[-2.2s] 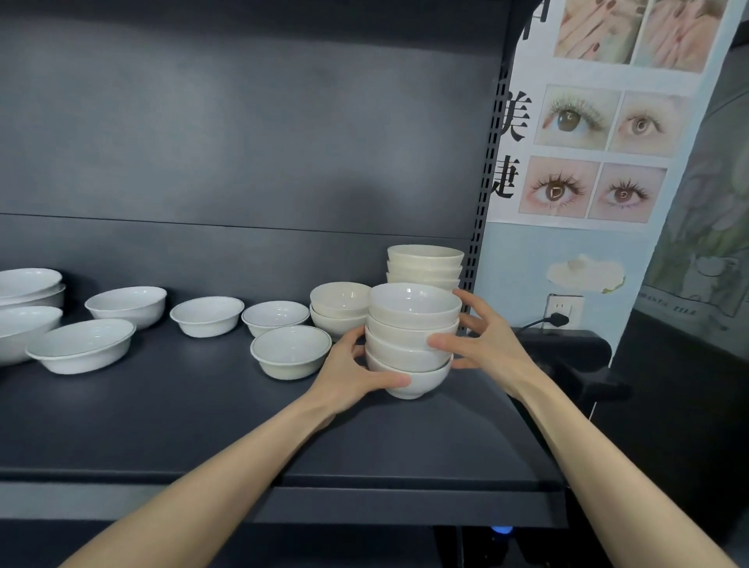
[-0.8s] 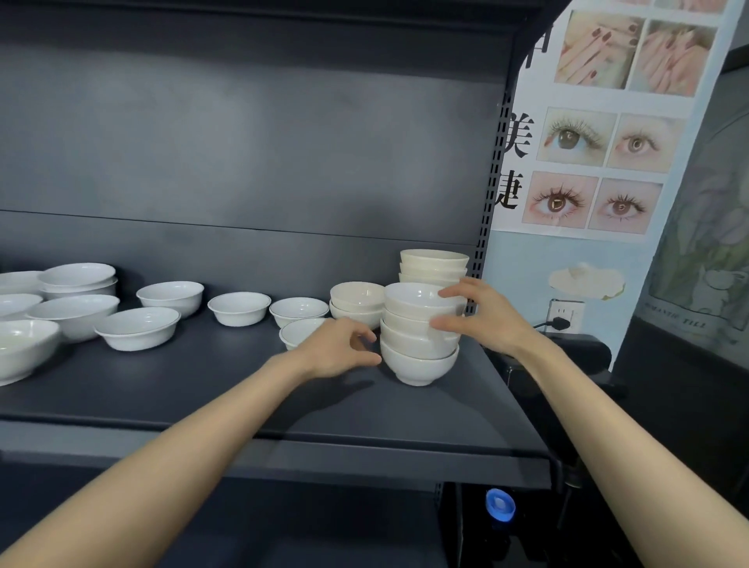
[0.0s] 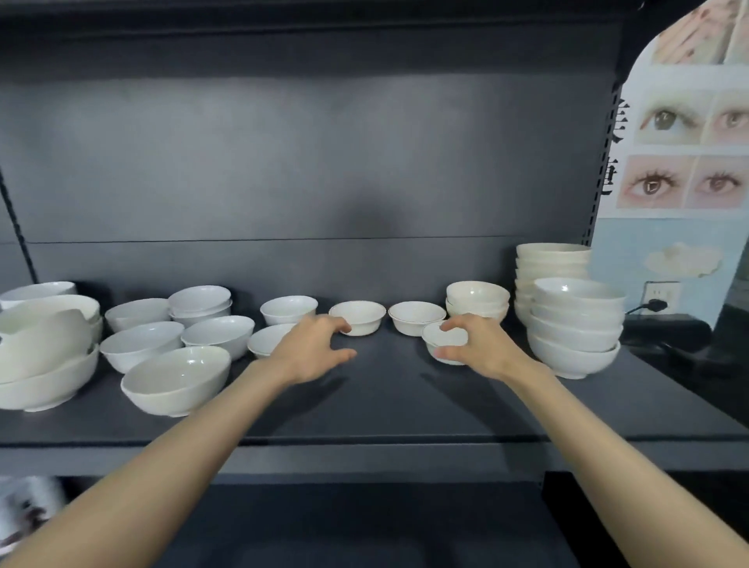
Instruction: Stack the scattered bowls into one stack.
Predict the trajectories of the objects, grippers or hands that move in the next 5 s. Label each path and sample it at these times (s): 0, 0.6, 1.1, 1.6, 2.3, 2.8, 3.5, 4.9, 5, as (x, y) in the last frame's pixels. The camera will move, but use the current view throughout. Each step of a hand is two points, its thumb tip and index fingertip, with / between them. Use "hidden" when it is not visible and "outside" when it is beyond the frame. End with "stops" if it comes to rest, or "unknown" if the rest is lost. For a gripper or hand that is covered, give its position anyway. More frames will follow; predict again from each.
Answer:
small shallow white bowl: (442, 342) (434, 316) (409, 302) (404, 306) (406, 323) (403, 327) (402, 328) (373, 341) (373, 342)
small shallow white bowl: (417, 317) (417, 317) (417, 317) (417, 317) (404, 341) (404, 342) (404, 343) (373, 358) (373, 359)
small shallow white bowl: (358, 316) (359, 314) (361, 315) (363, 299) (405, 298) (404, 306) (404, 307) (375, 324) (375, 326)
small shallow white bowl: (269, 342) (269, 342) (269, 342) (269, 342) (269, 342) (269, 342) (269, 342) (350, 283) (368, 290)
left hand: (354, 349)/(349, 325) (364, 330)/(361, 308) (356, 326)/(350, 326) (351, 302)/(344, 308) (390, 299)/(387, 304) (386, 309)/(381, 320) (386, 302)/(379, 318) (342, 302)/(347, 290) (355, 306)/(362, 296)
right hand: (432, 350)/(441, 326) (432, 329)/(449, 338) (408, 309)/(419, 316) (405, 312)/(411, 323) (397, 329)/(414, 305) (404, 326)/(419, 301) (407, 328)/(420, 310) (384, 353)/(391, 318) (384, 353)/(389, 318)

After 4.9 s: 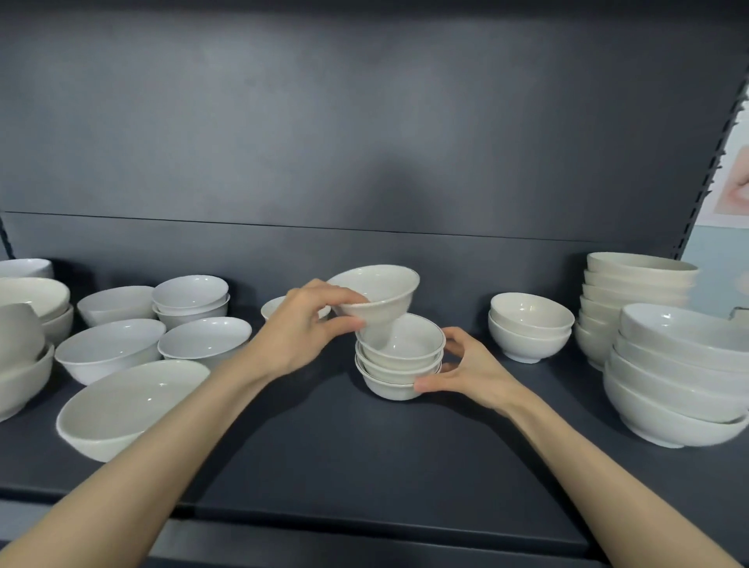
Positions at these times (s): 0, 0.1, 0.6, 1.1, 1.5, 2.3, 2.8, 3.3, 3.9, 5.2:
small shallow white bowl: (398, 369) (398, 370) (400, 373) (398, 359) (393, 338) (393, 336) (391, 336) (380, 331) stops
small shallow white bowl: (396, 388) (396, 389) (396, 389) (394, 375) (391, 352) (389, 349) stops
small shallow white bowl: (401, 344) (402, 348) (403, 359) (400, 343) (395, 323) (394, 323) (393, 323) (377, 318) stops
small shallow white bowl: (374, 294) (397, 304) (405, 328) (400, 316) (396, 300) (394, 298) (393, 297) (386, 299) stops
large cream bowl: (126, 405) (126, 405) (126, 405) (126, 405) (126, 405) (126, 405) (126, 405) (126, 405) (126, 405) (22, 293)
large cream bowl: (16, 335) (16, 335) (16, 335) (16, 335) (16, 335) (16, 335) (16, 335) (16, 335) (16, 335) (37, 351)
left hand: (363, 320)/(371, 305) (380, 326)/(391, 313) (388, 343)/(408, 333) (396, 355)/(384, 304) (393, 332)/(374, 288) (400, 315)/(373, 284) (403, 317)/(377, 289) (329, 308)/(316, 291) (86, 390)/(85, 353) outside
right hand: (413, 388)/(423, 340) (413, 388)/(421, 340) (413, 388)/(421, 337) (410, 372)/(422, 327) (404, 346)/(418, 315) (405, 342)/(409, 302) (405, 341)/(415, 312) (371, 330)/(378, 319) (163, 387)/(193, 356) outside/(17, 329)

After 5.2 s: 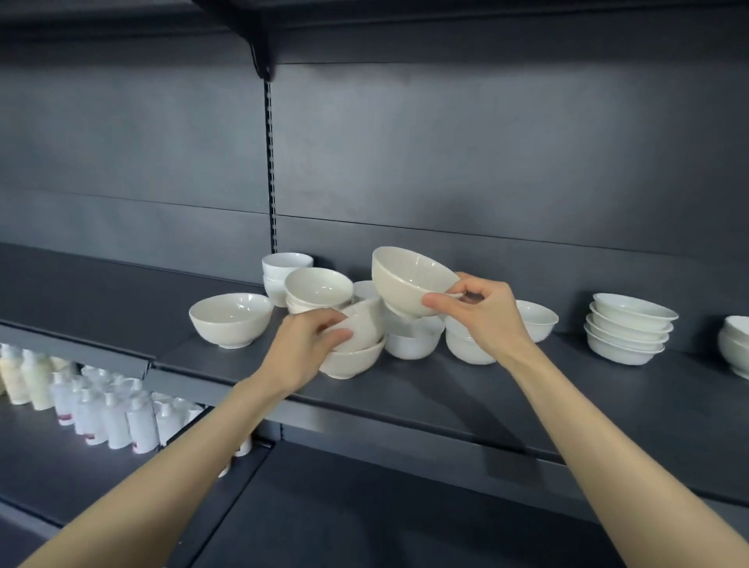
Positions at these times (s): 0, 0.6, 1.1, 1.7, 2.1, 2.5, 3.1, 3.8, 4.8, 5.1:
large cream bowl: (413, 282) (358, 299) (339, 313) (341, 314) (341, 313) (344, 314) (344, 315) (326, 238) (323, 257) (320, 259)
large cream bowl: (355, 326) (344, 335) (335, 338) (335, 338) (334, 338) (338, 339) (339, 340) (321, 262) (317, 276) (313, 278)
large cream bowl: (352, 360) (352, 360) (340, 362) (338, 361) (338, 362) (341, 361) (341, 360) (321, 286) (317, 293) (315, 295)
left hand: (347, 328)/(349, 330) (327, 339)/(342, 333) (324, 343)/(322, 307) (321, 345)/(317, 303) (322, 346)/(316, 304) (323, 358)/(316, 315) (327, 367)/(326, 319) (312, 287)/(298, 251) (293, 299)/(302, 270) (295, 299)/(303, 270)
right hand: (422, 299)/(440, 308) (355, 307)/(382, 318) (333, 321)/(362, 329) (344, 335)/(359, 337) (341, 335)/(358, 336) (343, 347)/(358, 316) (345, 356)/(367, 309) (326, 279)/(353, 235) (320, 289)/(344, 254) (320, 289)/(343, 252)

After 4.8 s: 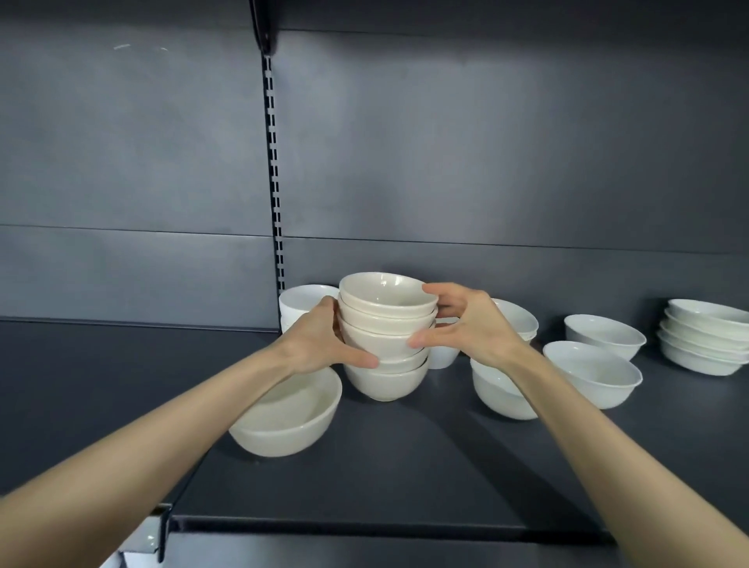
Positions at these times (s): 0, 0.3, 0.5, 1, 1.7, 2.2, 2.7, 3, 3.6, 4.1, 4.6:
large cream bowl: (387, 294) (384, 298) (388, 297) (386, 297) (387, 296) (387, 295) (393, 255) (349, 222) (275, 288) (270, 303) (273, 304)
large cream bowl: (386, 322) (383, 326) (387, 325) (385, 328) (386, 323) (387, 323) (393, 281) (349, 251) (277, 319) (272, 333) (275, 336)
large cream bowl: (385, 344) (384, 347) (386, 346) (386, 345) (386, 342) (386, 342) (392, 303) (349, 276) (279, 345) (275, 358) (277, 361)
nested pair of cream bowls: (386, 377) (386, 377) (386, 377) (386, 377) (386, 373) (384, 372) (392, 339) (355, 322) (276, 396) (266, 405) (266, 409)
large cream bowl: (287, 413) (287, 413) (287, 413) (287, 413) (287, 413) (287, 413) (287, 413) (287, 413) (287, 413) (287, 413) (279, 439)
left hand: (384, 368)/(358, 314) (384, 367)/(370, 317) (385, 360)/(361, 322) (368, 361)/(360, 329) (371, 355)/(361, 324) (365, 356)/(369, 327) (368, 321)/(367, 295) (335, 300)/(322, 270) (252, 373)/(250, 338) (250, 382)/(253, 348) (251, 387)/(244, 332)
right hand: (410, 345)/(419, 288) (409, 345)/(416, 286) (410, 344)/(418, 287) (408, 344)/(417, 285) (403, 359)/(437, 295) (403, 349)/(411, 322) (413, 315)/(417, 294) (375, 288)/(377, 269) (302, 355)/(308, 327) (299, 360)/(306, 337) (300, 372)/(313, 327)

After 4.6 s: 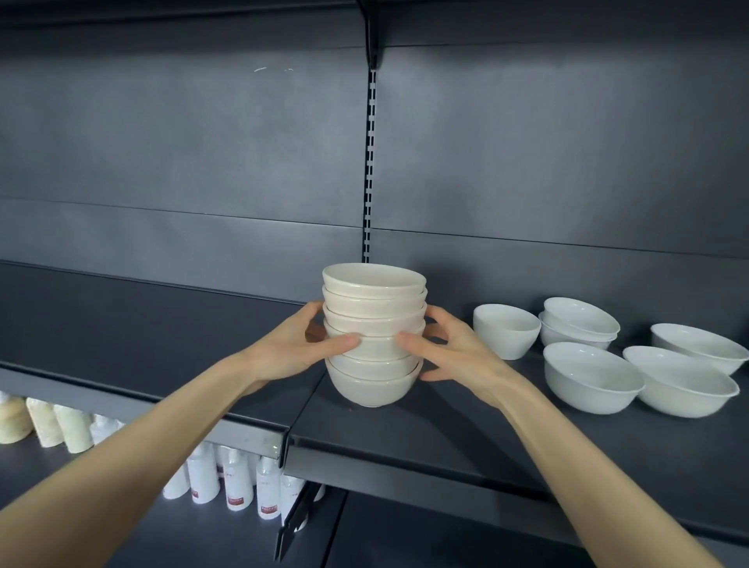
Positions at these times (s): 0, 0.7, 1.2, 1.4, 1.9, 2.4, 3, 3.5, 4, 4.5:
large cream bowl: (374, 280) (376, 280) (390, 282) (439, 282) (481, 275) (475, 274) (525, 248) outside outside outside
large cream bowl: (374, 307) (378, 309) (392, 309) (440, 309) (481, 300) (475, 299) (520, 276) outside outside outside
large cream bowl: (374, 327) (379, 327) (396, 327) (443, 327) (482, 317) (475, 315) (518, 296) outside outside outside
nested pair of cream bowls: (373, 357) (377, 357) (393, 356) (441, 355) (479, 342) (475, 341) (516, 332) outside outside outside
large cream bowl: (372, 390) (368, 388) (383, 389) (430, 387) (467, 373) (464, 371) (498, 370) outside outside outside
left hand: (360, 341)/(346, 302) (366, 290)/(348, 267) (396, 321)/(363, 267) (447, 319)/(407, 266) (490, 308)/(443, 255) (490, 325)/(456, 273) (544, 311)/(492, 246) outside outside outside
right hand: (394, 336)/(403, 303) (376, 384)/(403, 309) (383, 399)/(414, 316) (428, 395)/(455, 315) (470, 375)/(496, 311) (463, 374)/(494, 308) (507, 375)/(539, 315) outside outside outside

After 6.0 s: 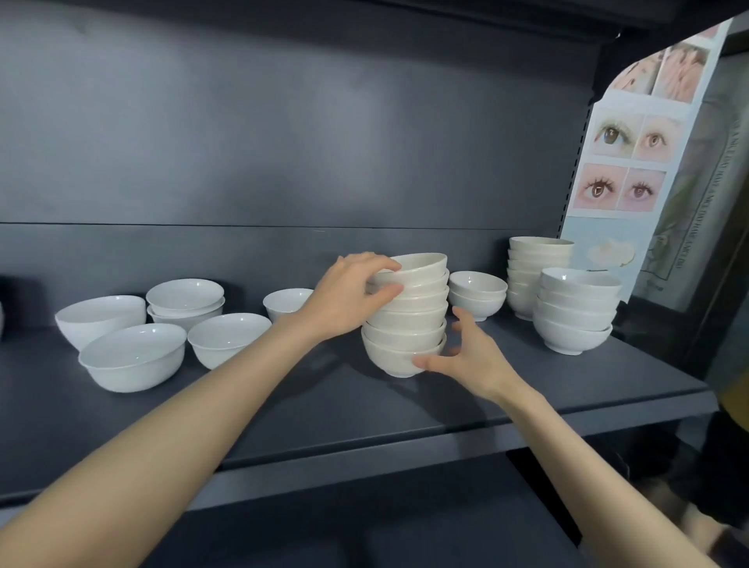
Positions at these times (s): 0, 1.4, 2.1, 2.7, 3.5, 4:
large cream bowl: (410, 305) (392, 308) stops
nested pair of cream bowls: (406, 329) (388, 331) stops
white flared-rim bowl: (133, 357) (125, 345) (181, 280) (179, 295) (207, 298) (209, 297)
white flared-rim bowl: (226, 337) (224, 322) (225, 254) (180, 265) (209, 275) (211, 274)
nested pair of white bowls: (185, 302) (185, 302) (185, 302) (180, 319) (212, 325) (216, 326)
left hand: (398, 282)/(398, 269) (103, 370)/(85, 358) (176, 297)/(157, 289) (172, 311)/(155, 292) (204, 316)/(178, 271) (206, 315)/(195, 287)
right hand: (413, 360)/(443, 306) (216, 333)/(222, 332) (223, 262)/(226, 263) (182, 275)/(184, 275) (214, 283)/(216, 281) (209, 296)/(218, 290)

